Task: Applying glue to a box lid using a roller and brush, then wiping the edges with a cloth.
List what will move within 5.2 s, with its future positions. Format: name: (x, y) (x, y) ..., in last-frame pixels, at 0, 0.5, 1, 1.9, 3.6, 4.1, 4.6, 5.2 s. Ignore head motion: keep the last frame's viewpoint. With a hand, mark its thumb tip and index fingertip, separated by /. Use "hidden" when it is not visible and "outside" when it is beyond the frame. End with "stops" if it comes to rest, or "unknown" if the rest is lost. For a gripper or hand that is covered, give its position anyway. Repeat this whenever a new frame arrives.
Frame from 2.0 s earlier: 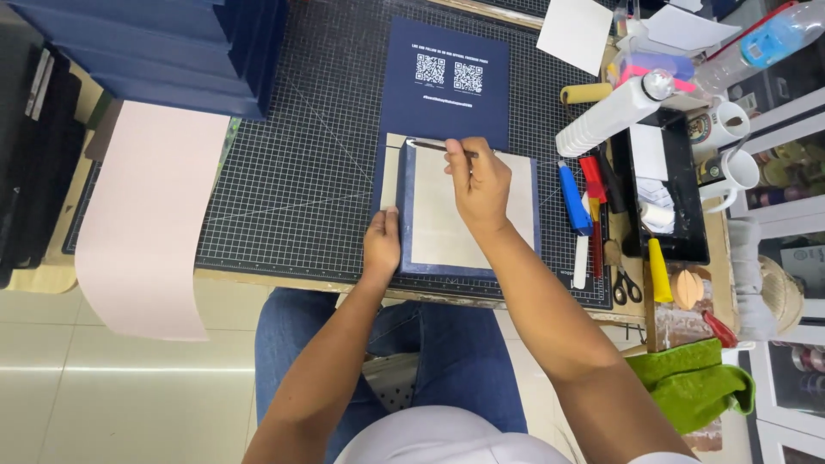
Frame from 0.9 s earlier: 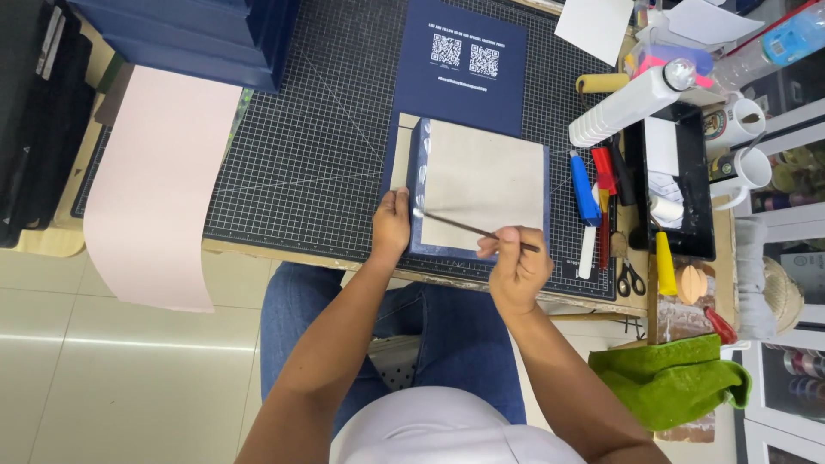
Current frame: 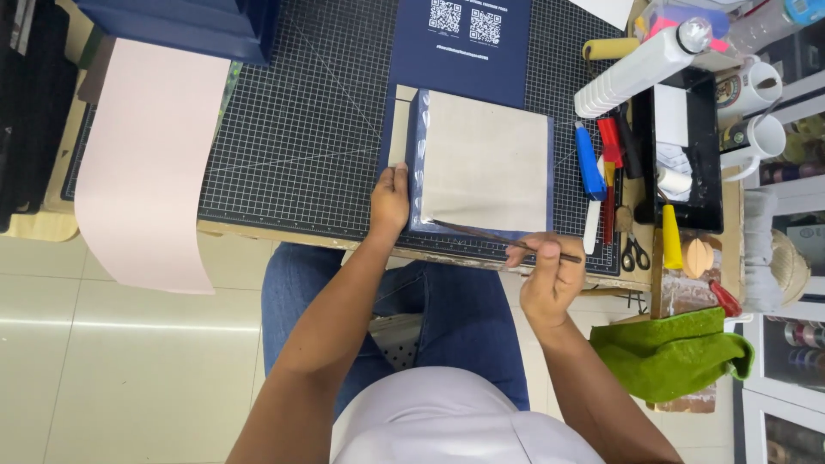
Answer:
thin brown glue brush: (504, 240) (529, 235) (572, 239) (640, 251) hidden (758, 70) (702, 119) (612, 145)
right hand: (555, 244)/(530, 245) (584, 233)/(559, 237) (631, 237)/(606, 239) (697, 248)/(672, 251) unknown

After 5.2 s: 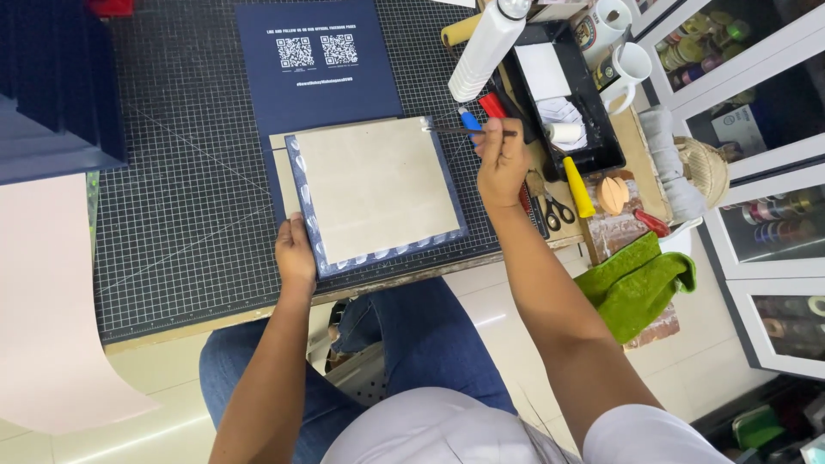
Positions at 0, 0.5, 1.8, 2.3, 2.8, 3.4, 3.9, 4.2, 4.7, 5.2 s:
thin brown glue brush: (470, 130) (493, 183) (403, 134) (417, 123) (478, 120) (448, 113) (460, 123) (460, 136) (481, 141) (350, 112)
right hand: (496, 124)/(487, 131) (522, 179)/(509, 186) (453, 120)/(439, 125) (458, 104)/(445, 114) (519, 96)/(505, 105) (484, 84)/(475, 101) (510, 109)/(493, 112) (504, 134)/(491, 134) (531, 135)/(512, 135) (381, 81)/(375, 95)

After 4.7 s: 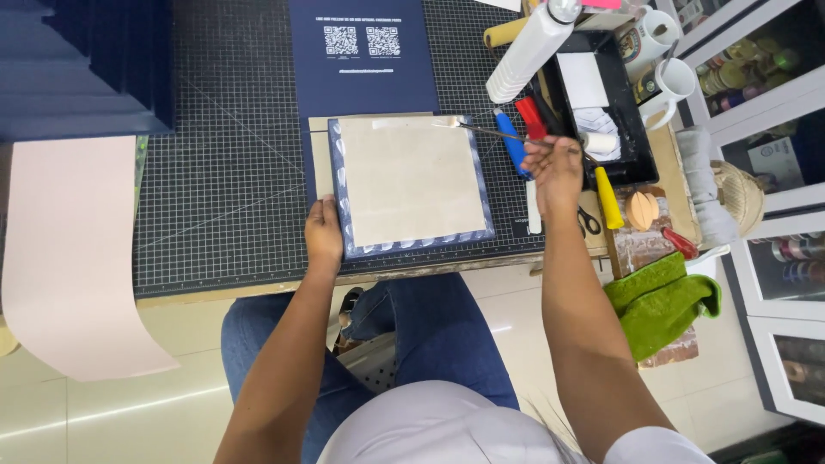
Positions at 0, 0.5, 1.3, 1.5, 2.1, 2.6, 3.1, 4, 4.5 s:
thin brown glue brush: (518, 138) (397, 94) (389, 88) (385, 86) (414, 87) (415, 78) (420, 79) (464, 88) (456, 90)
right hand: (569, 135)/(550, 135) (431, 65)/(423, 79) (421, 53)/(413, 68) (416, 51)/(408, 67) (447, 55)/(440, 71) (452, 46)/(443, 58) (452, 48)/(444, 61) (504, 59)/(496, 73) (494, 57)/(485, 72)

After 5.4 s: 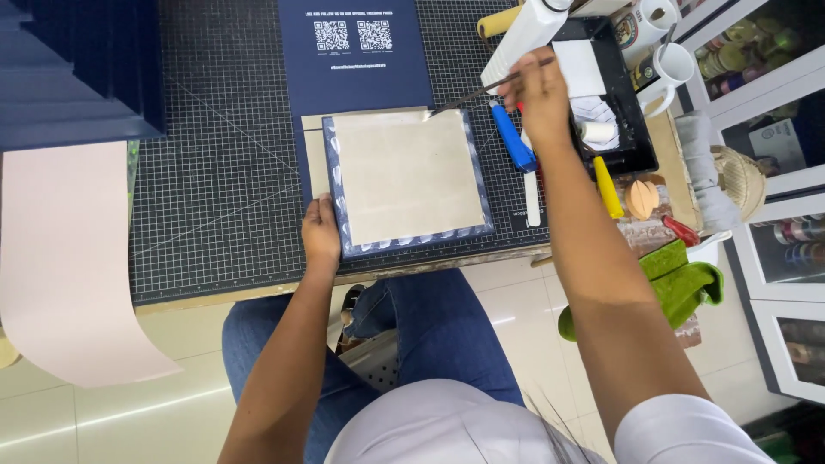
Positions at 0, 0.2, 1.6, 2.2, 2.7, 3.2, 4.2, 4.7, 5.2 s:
thin brown glue brush: (490, 88) (509, 89) (512, 93) (511, 105) (506, 108) (514, 126) (520, 131) (515, 168) (514, 180)
right hand: (529, 58)/(518, 70) (545, 60)/(532, 74) (554, 70)/(543, 80) (537, 94)/(529, 101) (530, 98)/(524, 106) (542, 106)/(534, 120) (544, 114)/(532, 126) (535, 161)/(527, 171) (538, 180)/(528, 188)

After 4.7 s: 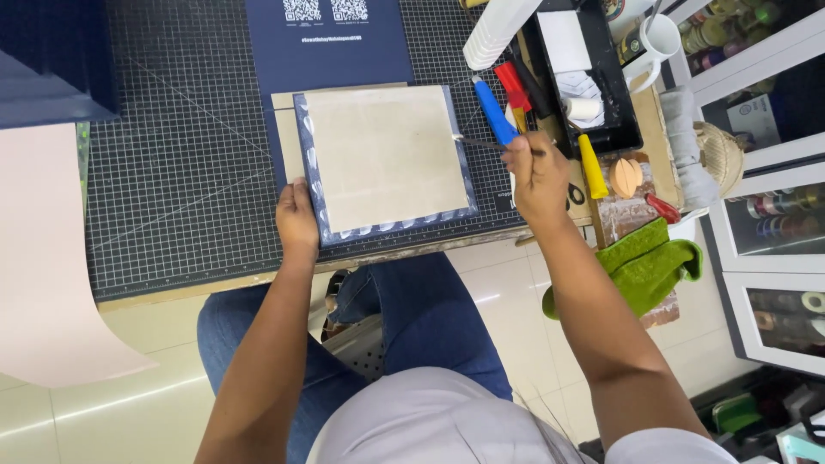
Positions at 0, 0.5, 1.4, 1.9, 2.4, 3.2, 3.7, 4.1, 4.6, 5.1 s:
thin brown glue brush: (499, 146) (498, 158) (507, 202) (523, 231) (448, 167) (302, 100) (306, 96) (304, 95) (314, 112) (301, 79)
right hand: (520, 138)/(512, 149) (523, 158)/(512, 167) (528, 211)/(517, 219) (546, 229)/(535, 240) (484, 166)/(467, 168) (309, 80)/(319, 94) (312, 70)/(317, 91) (315, 70)/(321, 92) (314, 80)/(324, 100) (302, 54)/(309, 75)

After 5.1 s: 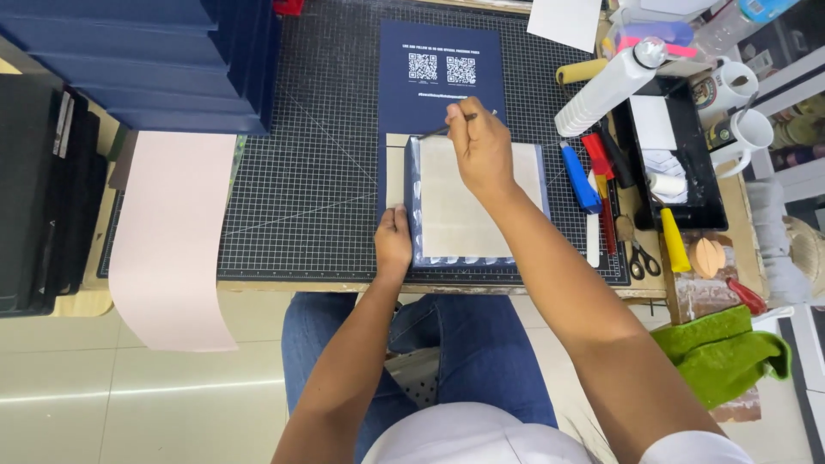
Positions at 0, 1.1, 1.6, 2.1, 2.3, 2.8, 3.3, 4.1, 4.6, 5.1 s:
thin brown glue brush: (445, 128) (455, 162) (446, 156) (441, 160) (447, 201) (454, 245) (466, 199) (451, 260) (443, 258) (455, 283)
right hand: (453, 110)/(451, 125) (470, 148)/(463, 164) (457, 144)/(454, 159) (450, 150)/(449, 164) (457, 185)/(455, 200) (463, 225)/(462, 239) (472, 185)/(473, 194) (449, 250)/(454, 259) (441, 256)/(446, 264) (454, 272)/(456, 281)

